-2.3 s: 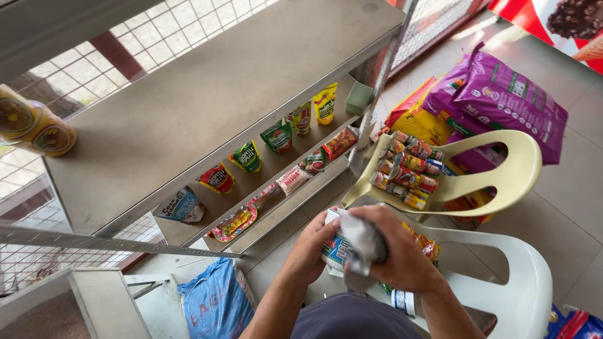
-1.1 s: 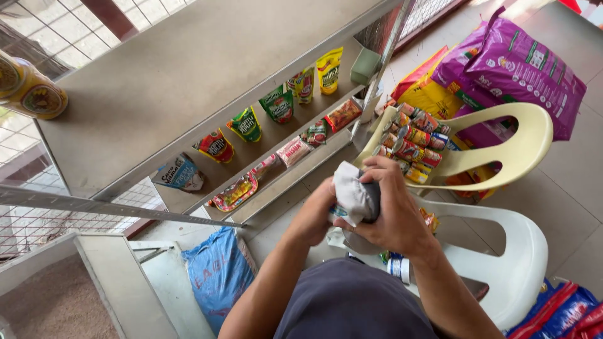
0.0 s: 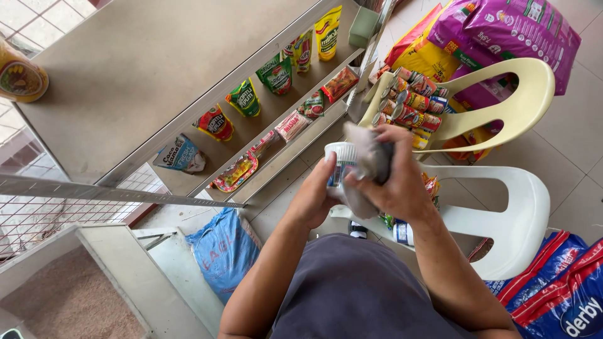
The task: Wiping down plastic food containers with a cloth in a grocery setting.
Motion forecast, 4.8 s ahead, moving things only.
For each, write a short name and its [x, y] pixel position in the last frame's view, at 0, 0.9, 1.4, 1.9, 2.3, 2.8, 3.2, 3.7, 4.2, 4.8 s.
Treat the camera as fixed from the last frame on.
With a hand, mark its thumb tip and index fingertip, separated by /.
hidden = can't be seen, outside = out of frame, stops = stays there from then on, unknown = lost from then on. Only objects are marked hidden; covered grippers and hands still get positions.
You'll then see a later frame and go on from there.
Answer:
white and blue cup noodle container: [339, 171] [316, 205] [350, 199] [375, 181] [384, 169] [359, 170] [368, 166] [371, 160] [380, 164] [380, 164]
gray wiping cloth: [368, 165] [355, 195] [392, 189] [416, 174] [428, 158] [398, 163] [404, 163] [413, 161] [424, 160] [424, 154]
left hand: [329, 155]/[349, 155] [308, 193]/[315, 174] [340, 182]/[350, 167] [370, 166]/[371, 148] [372, 151]/[382, 144] [365, 153]/[372, 145] [372, 152]/[375, 141] [376, 158]/[367, 136] [386, 169]/[370, 137] [384, 163]/[368, 135]
right hand: [350, 177]/[381, 136] [344, 192]/[361, 174] [379, 189]/[397, 168] [398, 186]/[423, 146] [412, 163]/[431, 138] [370, 189]/[401, 130] [374, 183]/[405, 129] [394, 170]/[411, 137] [408, 155]/[422, 140] [410, 152]/[423, 132]

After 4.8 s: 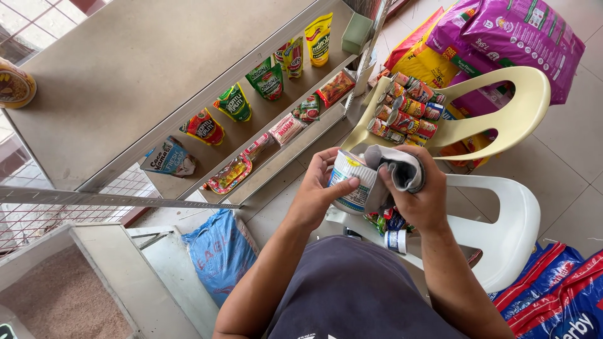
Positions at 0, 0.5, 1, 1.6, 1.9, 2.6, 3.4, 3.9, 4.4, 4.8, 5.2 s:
white and blue cup noodle container: [353, 181] [344, 179] [342, 180] [335, 183] [316, 192] [275, 204] [321, 192] [343, 198] [341, 199] [349, 203] [349, 205]
gray wiping cloth: [395, 173] [371, 183] [369, 181] [376, 180] [347, 182] [279, 209] [341, 195] [370, 191] [369, 192] [380, 186] [385, 183]
left hand: [355, 181]/[344, 150] [349, 170]/[339, 149] [336, 165]/[343, 154] [334, 185]/[323, 151] [309, 183]/[308, 162] [268, 188]/[285, 179] [321, 179]/[317, 162] [346, 188]/[341, 172] [332, 190]/[323, 177] [348, 197]/[333, 176] [353, 200]/[328, 168]
right hand: [381, 171]/[394, 151] [342, 205]/[367, 152] [339, 202]/[367, 151] [358, 181]/[377, 158] [328, 184]/[343, 161] [258, 241]/[276, 179] [318, 216]/[337, 162] [357, 220]/[363, 162] [360, 231]/[377, 173] [372, 192]/[375, 161] [374, 190]/[377, 162]

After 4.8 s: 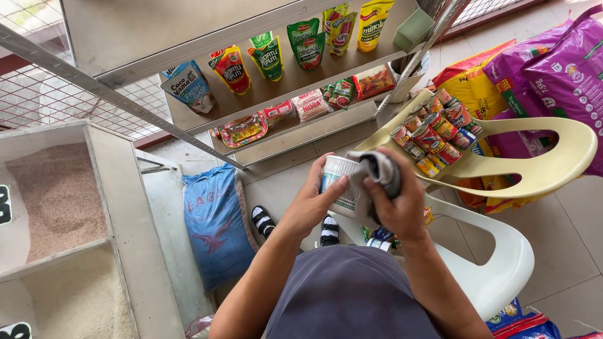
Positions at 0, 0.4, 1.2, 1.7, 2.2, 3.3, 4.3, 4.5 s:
white and blue cup noodle container: [342, 185] [341, 184] [330, 178] [337, 185] [346, 186] [331, 162] [305, 124] [287, 121]
gray wiping cloth: [377, 176] [383, 177] [357, 190] [367, 186] [388, 180] [362, 164] [338, 105] [308, 118]
left hand: [342, 177]/[338, 154] [346, 179]/[335, 144] [341, 177]/[344, 165] [329, 170]/[345, 167] [352, 183]/[347, 165] [331, 143]/[334, 128] [297, 101]/[307, 96] [278, 101]/[295, 100]
right hand: [367, 179]/[382, 151] [370, 179]/[383, 153] [344, 213]/[360, 158] [350, 205]/[369, 157] [373, 180]/[388, 158] [347, 191]/[370, 128] [318, 121]/[330, 79] [287, 137]/[307, 83]

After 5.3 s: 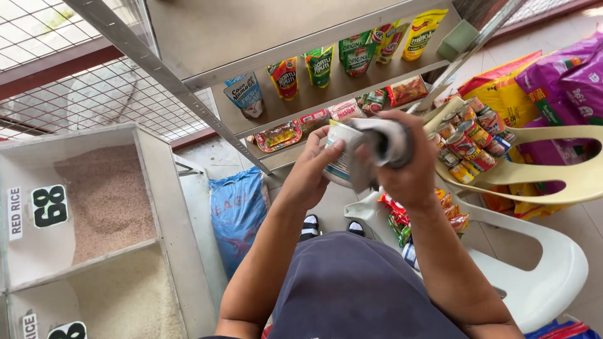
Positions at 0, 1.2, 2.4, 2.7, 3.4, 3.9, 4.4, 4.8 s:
white and blue cup noodle container: [341, 155] [363, 174] [393, 153] [388, 147] [390, 152] [384, 149] [388, 156] [376, 161]
gray wiping cloth: [381, 147] [413, 161] [436, 138] [427, 143] [431, 143] [423, 141] [428, 145] [412, 150]
left hand: [336, 142]/[337, 126] [364, 163]/[368, 140] [388, 128]/[398, 123] [398, 135]/[392, 114] [386, 124]/[398, 126] [367, 126]/[394, 130] [381, 131]/[395, 133] [379, 142]/[392, 151]
right hand: [359, 148]/[385, 115] [406, 153]/[422, 139] [425, 133]/[439, 110] [415, 147]/[426, 114] [404, 163]/[429, 112] [389, 174]/[425, 109] [425, 151]/[425, 116] [390, 166]/[412, 115]

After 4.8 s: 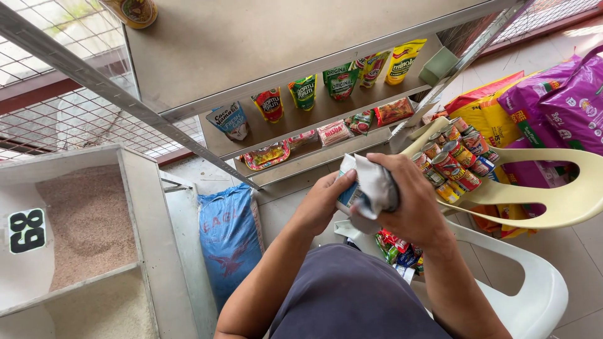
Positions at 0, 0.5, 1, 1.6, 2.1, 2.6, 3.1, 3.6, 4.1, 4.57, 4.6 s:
white and blue cup noodle container: [348, 190] [331, 186] [309, 192] [286, 199] [287, 202] [293, 200] [289, 204] [284, 202] [281, 200] [286, 197] [288, 199]
gray wiping cloth: [374, 188] [349, 183] [296, 196] [285, 193] [299, 190] [311, 190] [316, 201] [305, 194] [297, 197] [311, 195] [309, 193]
left hand: [349, 172]/[365, 179] [328, 168]/[347, 169] [296, 167]/[327, 172] [283, 176]/[303, 184] [285, 184]/[301, 185] [294, 189]/[299, 184] [292, 227]/[304, 179] [291, 234]/[293, 167] [290, 235]/[285, 161] [301, 228]/[289, 158] [305, 230]/[294, 161]
right hand: [354, 203]/[373, 155] [327, 192]/[348, 155] [286, 219]/[286, 185] [275, 197]/[289, 164] [297, 182]/[307, 161] [304, 168]/[314, 158] [315, 186]/[310, 177] [300, 191]/[301, 174] [289, 196]/[292, 177] [304, 193]/[304, 175] [302, 191]/[302, 172]

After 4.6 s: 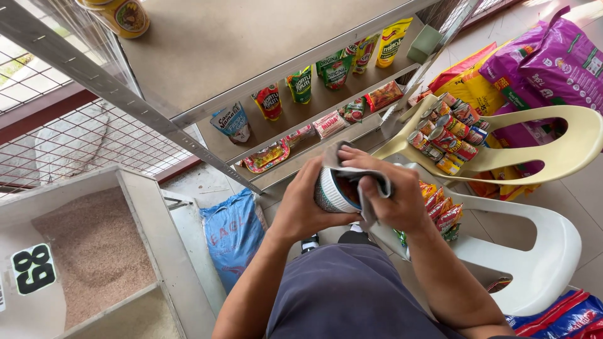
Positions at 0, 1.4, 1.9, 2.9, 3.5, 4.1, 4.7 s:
white and blue cup noodle container: [335, 191] [373, 196] [360, 178] [390, 184] [374, 161] [367, 168] [391, 168]
gray wiping cloth: [364, 180] [388, 173] [387, 162] [399, 158] [415, 162] [415, 171] [417, 157]
left hand: [358, 218]/[335, 153] [399, 219]/[367, 158] [393, 196]/[357, 137] [411, 211]/[394, 153] [403, 190]/[368, 126] [397, 194]/[385, 136] [408, 195]/[392, 135]
right hand: [360, 179]/[349, 162] [391, 184]/[378, 161] [398, 179]/[379, 144] [410, 169]/[389, 140] [416, 154]/[388, 138] [411, 226]/[396, 199] [410, 159]/[400, 115]

